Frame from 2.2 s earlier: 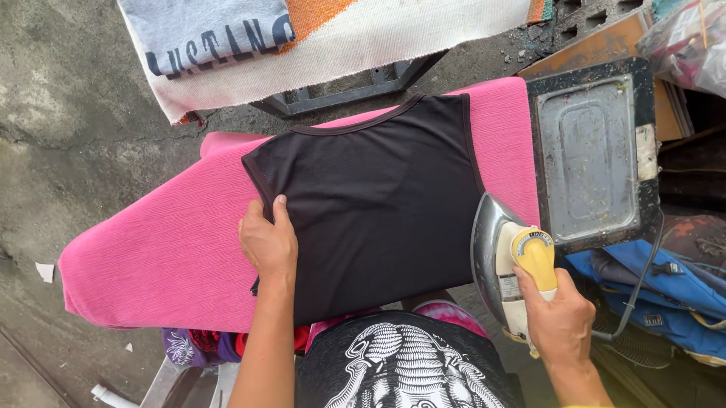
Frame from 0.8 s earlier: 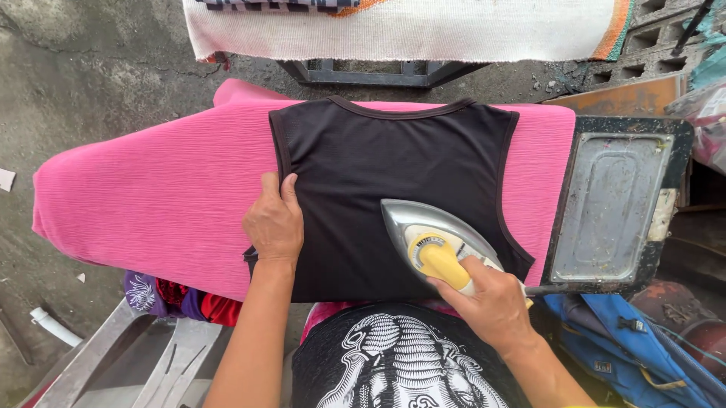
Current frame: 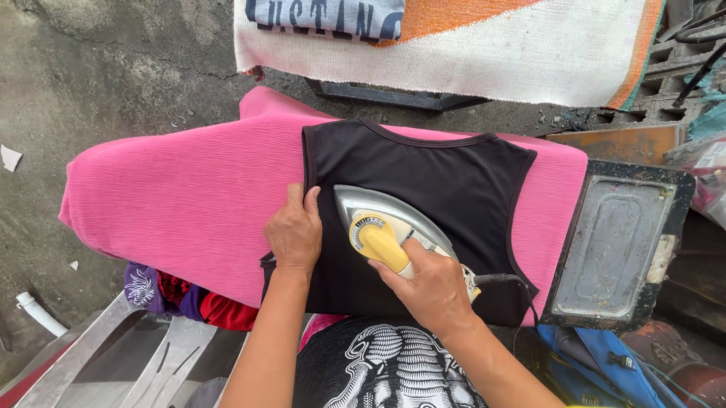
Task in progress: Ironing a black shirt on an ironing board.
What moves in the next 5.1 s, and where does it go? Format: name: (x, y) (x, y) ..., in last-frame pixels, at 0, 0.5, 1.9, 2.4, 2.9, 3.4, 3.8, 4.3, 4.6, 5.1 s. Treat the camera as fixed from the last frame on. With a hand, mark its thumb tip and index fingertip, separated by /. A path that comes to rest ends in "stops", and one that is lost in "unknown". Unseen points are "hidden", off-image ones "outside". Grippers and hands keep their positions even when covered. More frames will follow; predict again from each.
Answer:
cream and yellow iron: (397, 238) (379, 224) (324, 283) (281, 287) (393, 283) (440, 277) (411, 262) (367, 231) (357, 210) (388, 242)
left hand: (316, 188)/(305, 197) (303, 266)/(278, 251) (236, 267)/(233, 267) (198, 291)/(187, 274) (266, 250)/(270, 239) (341, 183)/(327, 157) (334, 135)/(321, 115) (318, 129)/(311, 117) (297, 121)/(303, 110) (348, 129)/(327, 119)
right hand: (374, 264)/(401, 259) (357, 242)/(388, 239) (310, 327)/(333, 306) (262, 336)/(288, 312) (383, 326)/(395, 296) (422, 310)/(444, 292) (382, 292)/(412, 288) (336, 244)/(368, 253) (325, 214)/(359, 227) (356, 264)/(391, 259)

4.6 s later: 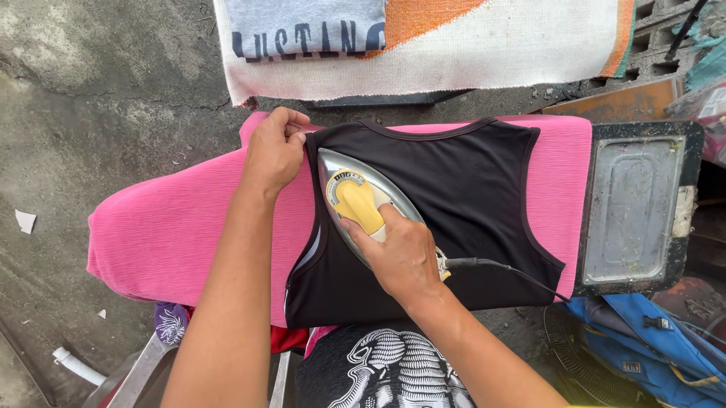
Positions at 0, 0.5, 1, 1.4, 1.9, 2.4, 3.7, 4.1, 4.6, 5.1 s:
cream and yellow iron: (374, 213) (409, 238) (469, 258) (439, 218) (432, 204) (501, 268) (500, 182) (490, 206) (522, 268) (529, 268)
left hand: (300, 136)/(303, 123) (351, 135)/(329, 128) (348, 124)/(342, 122) (347, 124)/(341, 123) (343, 119)/(336, 121) (427, 109)/(414, 100) (428, 132)/(437, 128) (418, 239)/(406, 176) (454, 170)/(440, 134) (507, 122)/(498, 116)
right hand: (344, 222)/(378, 229) (381, 265)/(414, 255) (455, 281)/(483, 280) (418, 227)/(446, 228) (408, 219)/(439, 212) (483, 293)/(507, 292) (490, 169)/(496, 186) (479, 201)/(488, 216) (509, 292)/(528, 294) (515, 282)/(529, 293)

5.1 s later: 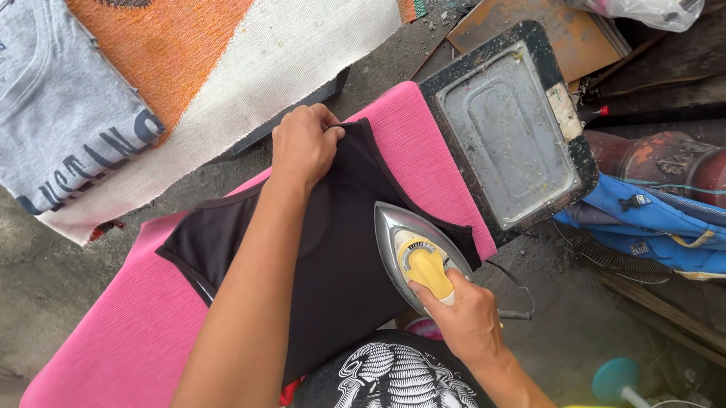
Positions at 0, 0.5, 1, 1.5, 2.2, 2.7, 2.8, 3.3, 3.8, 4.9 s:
cream and yellow iron: (425, 263) (384, 233) (359, 195) (361, 229) (373, 263) (379, 284) (379, 285) (378, 279) (324, 241) (231, 274)
black sleeveless shirt: (335, 249) (330, 251) (324, 253) (324, 253) (324, 253) (332, 248) (334, 246) (317, 280) (292, 299) (276, 310)
left hand: (341, 132)/(333, 129) (337, 125)/(333, 118) (292, 210)/(287, 194) (332, 281)/(292, 241) (264, 302)/(203, 310) (263, 374)/(244, 395) (262, 377)/(251, 384) outside (185, 274)/(169, 280) (173, 294)/(156, 280)
right hand: (413, 285)/(437, 286) (370, 242)/(391, 248) (346, 184)/(367, 193) (347, 234)/(376, 236) (362, 288)/(388, 273) (373, 312)/(396, 290) (372, 307)/(397, 283) (369, 296)/(394, 270) (317, 263)/(340, 235) (234, 305)/(233, 282)

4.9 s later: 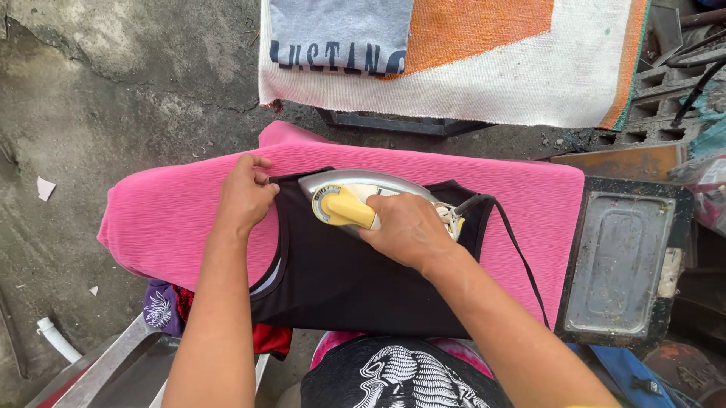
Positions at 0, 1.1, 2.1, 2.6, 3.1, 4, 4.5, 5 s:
cream and yellow iron: (374, 206) (383, 226) (484, 228) (437, 238) (400, 226) (363, 215) (451, 227) (514, 254)
black sleeveless shirt: (369, 258) (375, 267) (375, 267) (381, 271) (377, 266) (381, 255) (390, 256) (393, 253)
left hand: (274, 189)/(268, 168) (246, 185)/(252, 175) (350, 234)/(332, 197) (300, 259)/(272, 255) (288, 245)/(271, 243) (270, 186)/(280, 187) (297, 208)/(283, 203) (298, 205)/(280, 198)
right hand: (362, 231)/(368, 213) (365, 252)/(379, 237) (483, 260)/(490, 246) (425, 267)/(436, 253) (382, 252)/(393, 240) (346, 233)/(365, 223) (440, 246)/(450, 232) (516, 255)/(530, 253)

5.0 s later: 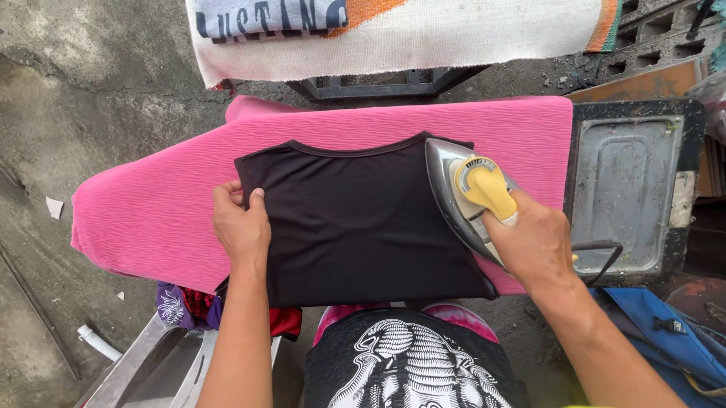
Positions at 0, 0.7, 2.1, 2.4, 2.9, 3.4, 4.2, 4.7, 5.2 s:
cream and yellow iron: (482, 206) (524, 204) (647, 214) stops
black sleeveless shirt: (361, 224) (363, 224) (363, 245) (350, 248) (387, 204) (365, 202) (348, 193) (359, 197) (360, 182)
left hand: (259, 190)/(239, 186) (429, 176)/(423, 134) (427, 204)/(427, 189) (297, 157)/(291, 146) (184, 151)/(174, 145) (210, 195)/(200, 193) (203, 160)/(186, 144) (275, 147)/(255, 131) (327, 191)/(317, 187)
right hand: (485, 207)/(502, 203) (521, 208)/(534, 205) (437, 287)/(443, 248) (458, 294)/(445, 283) (431, 138)/(439, 122) (440, 163)/(448, 150) (487, 165)/(504, 156) (480, 113)/(494, 106) (439, 132)/(449, 103)

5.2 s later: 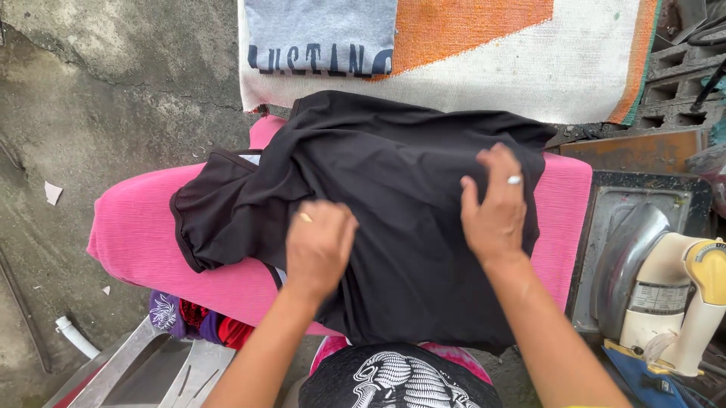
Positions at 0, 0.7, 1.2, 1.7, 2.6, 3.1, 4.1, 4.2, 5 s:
black sleeveless shirt: (386, 215) (381, 197) (385, 204) (384, 204) (406, 209) (405, 216) (410, 209) (410, 209) (403, 215)
left hand: (354, 223)/(346, 218) (322, 314)/(324, 293) (308, 321)/(312, 307) (425, 339)/(434, 326) (569, 308)/(576, 301) (345, 292)/(342, 288) (334, 307)/(323, 279) (331, 298)/(325, 276) (287, 317)/(294, 300)
right hand: (469, 179)/(483, 155) (391, 341)/(396, 298) (542, 227)/(552, 225) (521, 171)/(538, 180) (587, 146)/(593, 154) (467, 293)/(477, 290) (453, 305)/(461, 302) (458, 301)/(466, 300) (513, 325)/(513, 310)

